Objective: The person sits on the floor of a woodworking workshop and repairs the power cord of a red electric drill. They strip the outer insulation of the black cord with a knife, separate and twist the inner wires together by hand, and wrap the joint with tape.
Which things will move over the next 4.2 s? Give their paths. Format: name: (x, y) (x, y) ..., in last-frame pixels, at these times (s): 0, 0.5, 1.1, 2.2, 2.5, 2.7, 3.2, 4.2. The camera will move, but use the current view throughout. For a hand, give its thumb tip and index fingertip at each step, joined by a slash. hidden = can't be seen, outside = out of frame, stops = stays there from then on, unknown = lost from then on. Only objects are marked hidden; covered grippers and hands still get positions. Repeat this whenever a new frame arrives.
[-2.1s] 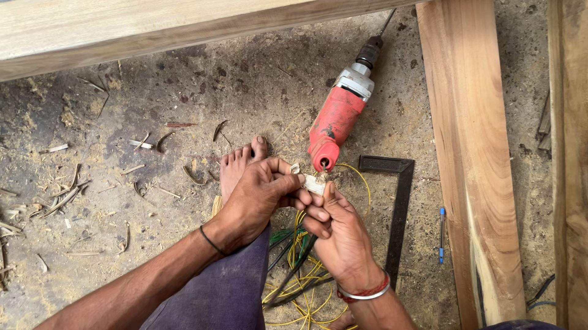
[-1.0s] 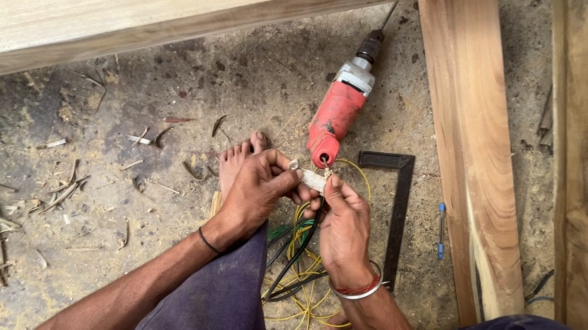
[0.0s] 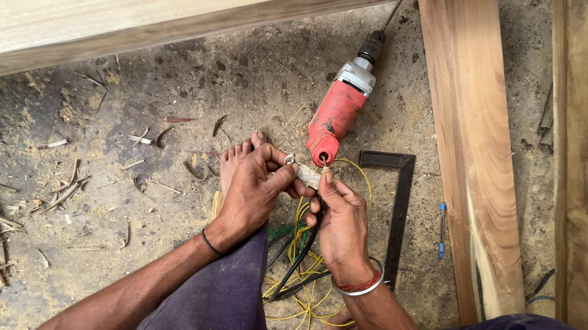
black power cord: (312, 237) (323, 237) (310, 221) (294, 211) (298, 209) (298, 207) (291, 212) (284, 206)
long strip of off-white tape: (306, 174) (304, 174) (303, 181) (326, 191) (332, 195) (334, 195) (347, 200) (291, 150)
left hand: (295, 166)/(290, 168) (289, 162)/(287, 165) (288, 183)/(297, 188) (311, 174)/(323, 191) (329, 180)/(335, 189) (333, 183)/(332, 189) (325, 189)/(331, 186) (305, 176)/(311, 182)
right hand: (329, 176)/(314, 179) (333, 176)/(311, 179) (329, 187)/(313, 180) (334, 195)/(327, 197) (341, 197)/(333, 201) (346, 198)/(337, 202) (350, 188)/(344, 196) (347, 172)/(334, 172)

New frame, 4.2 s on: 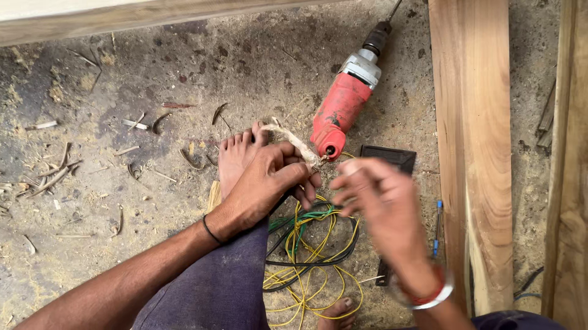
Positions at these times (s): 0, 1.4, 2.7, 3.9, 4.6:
black power cord: (283, 198) (325, 231) (311, 223) (302, 219) (296, 210)
long strip of off-white tape: (296, 141) (296, 161) (259, 126) (145, 150) (145, 150)
left hand: (307, 169)/(311, 175) (303, 160)/(282, 188) (263, 136)/(273, 114) (322, 172)/(324, 175) (322, 183)/(327, 165)
right hand: (349, 166)/(335, 166) (345, 175)/(331, 173) (331, 187)/(322, 175) (331, 181)/(323, 174) (340, 178)/(328, 167)

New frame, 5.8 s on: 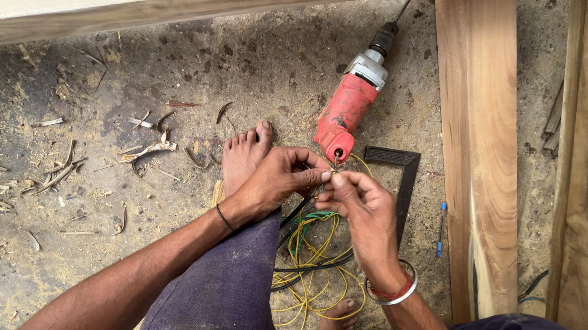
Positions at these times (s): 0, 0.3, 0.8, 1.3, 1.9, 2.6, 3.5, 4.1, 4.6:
black power cord: (299, 211) (298, 208) (295, 201) (293, 200) (291, 191) (287, 202) (289, 195) (294, 198) (290, 195)
short strip of off-white tape: (332, 172) (331, 173) (327, 174) (324, 171) (320, 164) (327, 176) (326, 177) (325, 167) (315, 153)
left hand: (324, 174)/(326, 175) (326, 175)/(328, 178) (320, 168)/(326, 170) (319, 171)/(322, 170) (318, 172)/(313, 165) (315, 171)/(324, 164) (320, 164)/(322, 171) (315, 168)/(312, 169) (309, 162)/(311, 166)
right hand: (341, 179)/(329, 178) (338, 178)/(325, 180) (337, 179)/(327, 179) (333, 176)/(321, 180) (345, 177)/(322, 181) (339, 185)/(323, 184) (336, 186)/(323, 186) (325, 167)/(314, 179) (325, 170)/(315, 173)

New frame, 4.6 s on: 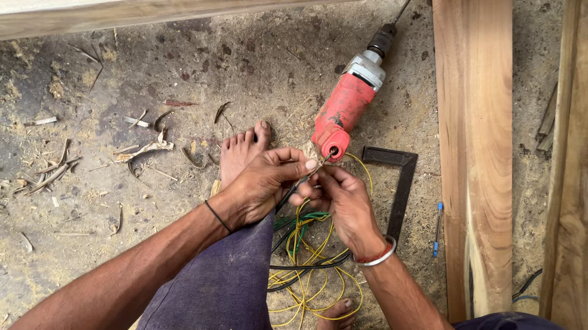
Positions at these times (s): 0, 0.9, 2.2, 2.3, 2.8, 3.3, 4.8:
black power cord: (288, 195) (293, 217) (289, 201) (290, 201) (305, 216) (302, 221) (300, 217)
short strip of off-white tape: (313, 153) (336, 167) (340, 179) (341, 179) (353, 179) stops
left hand: (307, 163)/(309, 166) (323, 181)/(327, 175) (316, 172)/(325, 167) (316, 170)/(326, 169) (314, 180)/(325, 186) (316, 208)/(319, 201) (314, 208)/(323, 209)
right hand: (323, 170)/(313, 173) (340, 181)/(319, 184) (350, 187)/(329, 189) (349, 187)/(333, 190) (364, 185)/(347, 189) (365, 185)/(349, 189) (362, 185)/(344, 188)

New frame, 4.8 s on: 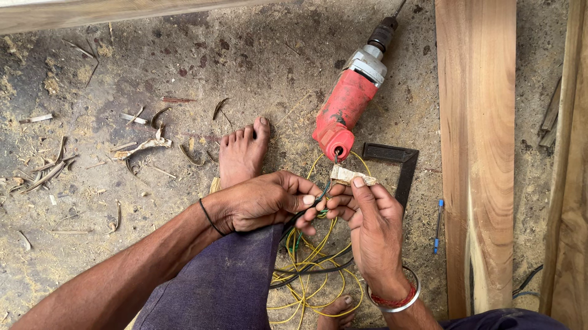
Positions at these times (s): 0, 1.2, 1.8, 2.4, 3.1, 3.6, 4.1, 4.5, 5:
black power cord: (300, 215) (304, 202) (308, 200) (305, 196) (300, 194) (303, 193) (300, 190) (298, 190) (290, 188)
short strip of off-white tape: (352, 176) (347, 176) (348, 172) (337, 172) (338, 173) (344, 172) (340, 165) (335, 163) (338, 175)
left hand: (314, 205)/(323, 206) (324, 174)/(322, 176) (325, 180)/(324, 172) (319, 166)/(318, 166) (319, 164)/(319, 165) (319, 181)/(323, 169) (320, 166)/(318, 162) (321, 162)/(318, 171) (303, 151)/(313, 164)
right hand: (362, 182)/(344, 185) (338, 182)/(330, 178) (339, 180)/(332, 181) (329, 178)/(325, 177) (326, 183)/(328, 168) (332, 175)/(331, 169) (330, 166)/(325, 167) (327, 167)/(323, 169) (335, 178)/(329, 177)

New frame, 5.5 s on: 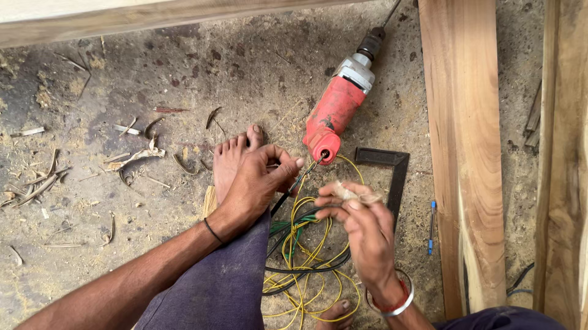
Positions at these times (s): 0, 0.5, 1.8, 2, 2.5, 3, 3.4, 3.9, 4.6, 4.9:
red electric drill: (341, 98) (341, 98) (341, 98) (341, 98) (341, 98) (341, 98) (341, 98) (341, 98) (372, 105) (410, 111)
black power cord: (281, 200) (283, 200) (283, 200) (283, 200) (283, 200) (284, 204) (285, 190) (329, 192) (388, 195) (429, 192)
short strip of off-white tape: (354, 193) (344, 217) (342, 195) hidden hidden hidden hidden hidden hidden hidden
left hand: (296, 160)/(292, 172) (285, 152)/(293, 145) (288, 150)/(294, 144) (284, 153)/(294, 145) (291, 155)/(287, 147) (278, 184)/(281, 203) (256, 204)/(262, 205) unknown
right hand: (356, 201)/(338, 187) (338, 206)/(331, 195) (352, 191)/(340, 190) (326, 202)/(318, 193) (290, 207)/(281, 196) (290, 193)/(291, 197) (292, 193)/(290, 199) (362, 233)/(360, 234) (407, 194)/(392, 190) (569, 181)/(540, 181)

